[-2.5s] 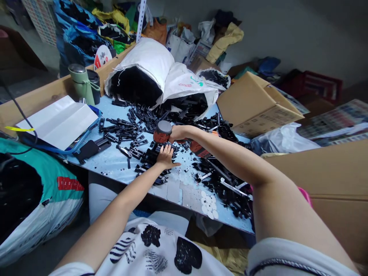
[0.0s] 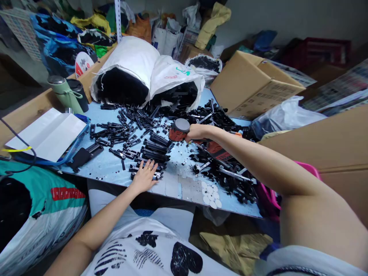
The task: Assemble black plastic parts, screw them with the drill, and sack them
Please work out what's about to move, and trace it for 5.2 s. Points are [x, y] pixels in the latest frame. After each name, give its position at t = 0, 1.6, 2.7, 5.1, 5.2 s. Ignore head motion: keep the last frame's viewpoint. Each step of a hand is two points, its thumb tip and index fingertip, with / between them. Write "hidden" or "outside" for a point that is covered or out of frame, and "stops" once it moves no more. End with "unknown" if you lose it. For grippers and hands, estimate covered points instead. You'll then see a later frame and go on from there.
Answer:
orange and grey cordless drill: [193, 133] [185, 166] [224, 165] stops
bunch of assembled black plastic parts: [152, 157] [151, 156] [157, 157] hidden outside
right hand: [186, 143]/[187, 141] [179, 177]/[181, 175] [216, 162]/[222, 161] [3, 223]/[1, 208] [54, 204]/[52, 193]

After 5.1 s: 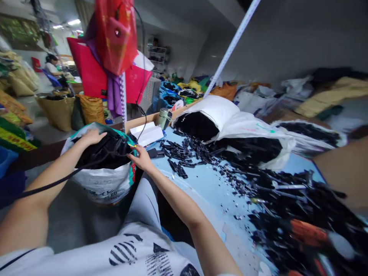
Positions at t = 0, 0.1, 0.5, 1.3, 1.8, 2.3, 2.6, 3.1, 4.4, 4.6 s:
black plastic housing: hidden hidden hidden hidden [229, 153] [218, 197] [222, 201] [233, 198] [205, 200] [204, 201]
short black plastic link: hidden hidden hidden hidden [201, 179] [206, 188] [209, 196] [221, 195] [188, 187] [188, 188]
long black plastic arm: hidden hidden hidden hidden hidden hidden hidden hidden [262, 172] [234, 189]
right hand: [128, 154]/[130, 148] [145, 160]/[146, 155] [182, 174]/[182, 171] [220, 150]/[226, 153] [230, 153]/[227, 154] [214, 193]/[212, 185] [215, 206]/[216, 192] [221, 205]/[227, 192] [254, 181]/[250, 176] [228, 205]/[219, 197]

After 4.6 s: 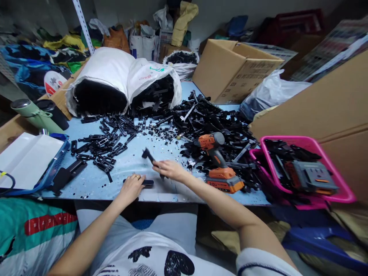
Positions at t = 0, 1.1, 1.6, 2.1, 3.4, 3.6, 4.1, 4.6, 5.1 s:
black plastic housing: [145, 183] [145, 183] [145, 179] [145, 179] [150, 182] [151, 183] [151, 186] [165, 216] [147, 148]
short black plastic link: [127, 182] [126, 183] [138, 188] [138, 188] [131, 183] [132, 183] hidden hidden hidden
long black plastic arm: [153, 161] [159, 188] [164, 178] [164, 178] [160, 181] [163, 181] [160, 188] [166, 207] hidden
left hand: [143, 185]/[146, 176] [154, 195]/[149, 180] [155, 164]/[154, 156] [143, 149]/[142, 148] [154, 189]/[151, 176] [158, 187]/[152, 177] [150, 185]/[143, 185] [146, 217]/[163, 193] [152, 149]/[148, 141]
right hand: [163, 166]/[154, 165] [159, 191]/[161, 187] [163, 174]/[165, 172] [169, 145]/[168, 144] [158, 184]/[152, 177] [159, 187]/[154, 178] [162, 195]/[170, 186] [167, 190]/[154, 179] [146, 116]/[147, 115]

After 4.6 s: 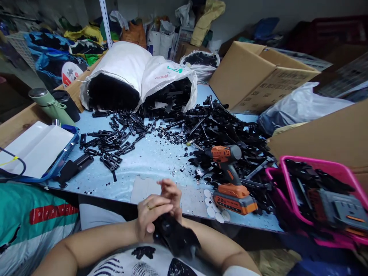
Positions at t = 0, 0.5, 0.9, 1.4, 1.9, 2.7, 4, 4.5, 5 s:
black plastic housing: [170, 232] [154, 150] [150, 152] stops
black plastic housing: hidden hidden hidden [158, 114] [160, 126] [158, 190] [153, 186] [155, 189] [158, 183]
short black plastic link: hidden hidden hidden hidden [127, 159] [146, 180] [133, 186] [135, 187] [141, 184]
long black plastic arm: hidden hidden hidden hidden hidden hidden [175, 145] [164, 194] [168, 189]
left hand: [152, 235]/[172, 209] [161, 153]/[157, 144] [132, 131]/[128, 130] [133, 130]/[130, 130] [132, 164]/[131, 162] [149, 180]/[149, 171] [149, 187]/[153, 180] [160, 200]/[157, 184] [166, 190]/[166, 176]
right hand: [175, 204]/[162, 189] [157, 118]/[158, 116] [157, 120]/[159, 122] [159, 119]/[163, 118] [163, 131]/[165, 130] [158, 175]/[154, 166] [176, 152]/[178, 148] [164, 197]/[167, 192] [168, 192]/[171, 188]

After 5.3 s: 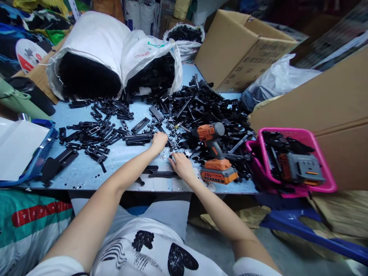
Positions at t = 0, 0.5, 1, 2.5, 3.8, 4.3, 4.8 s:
black plastic housing: [149, 169] [149, 169] [142, 169] [144, 145] [140, 148] stops
black plastic housing: [156, 113] [156, 113] [156, 113] [155, 110] [156, 171] [149, 173] [140, 168]
left hand: [165, 137]/[167, 138] [128, 167]/[127, 167] [132, 167]/[134, 164] [155, 129]/[152, 126] [137, 170]/[140, 162] [141, 168]/[143, 160] [138, 167]/[141, 156]
right hand: [170, 159]/[171, 157] [162, 165]/[160, 166] [158, 168]/[156, 168] [156, 114]/[158, 110] [153, 164]/[161, 150] [148, 165]/[145, 154] [141, 170]/[141, 155]

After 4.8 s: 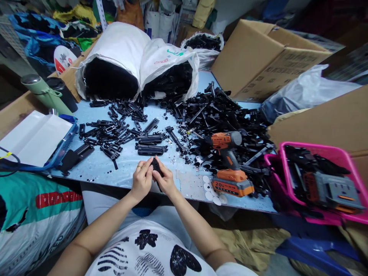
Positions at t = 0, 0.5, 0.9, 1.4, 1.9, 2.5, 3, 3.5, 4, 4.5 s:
black plastic housing: [156, 167] [157, 176] [152, 170] [159, 172] [158, 176] [158, 176] [151, 175] [160, 176] [169, 217] [146, 158]
short black plastic link: [149, 166] [140, 167] [135, 168] [135, 171] [147, 185] [147, 185] [144, 184] hidden hidden hidden
long black plastic arm: [175, 140] [174, 135] [169, 170] [168, 178] [174, 180] [174, 180] [164, 181] [171, 181] [182, 233] hidden
left hand: [151, 167]/[154, 157] [149, 176]/[156, 164] [152, 174]/[157, 166] [160, 180]/[158, 171] [181, 151]/[184, 150] [134, 171]/[134, 172] [140, 173]/[141, 170] [161, 181]/[155, 174] unknown
right hand: [153, 171]/[154, 156] [174, 138]/[178, 131] [170, 173]/[171, 168] [167, 180]/[170, 176] [188, 160]/[191, 160] [169, 173]/[166, 173] [168, 174]/[165, 177] [170, 185]/[177, 179] [159, 187]/[151, 176] [153, 125]/[150, 123]

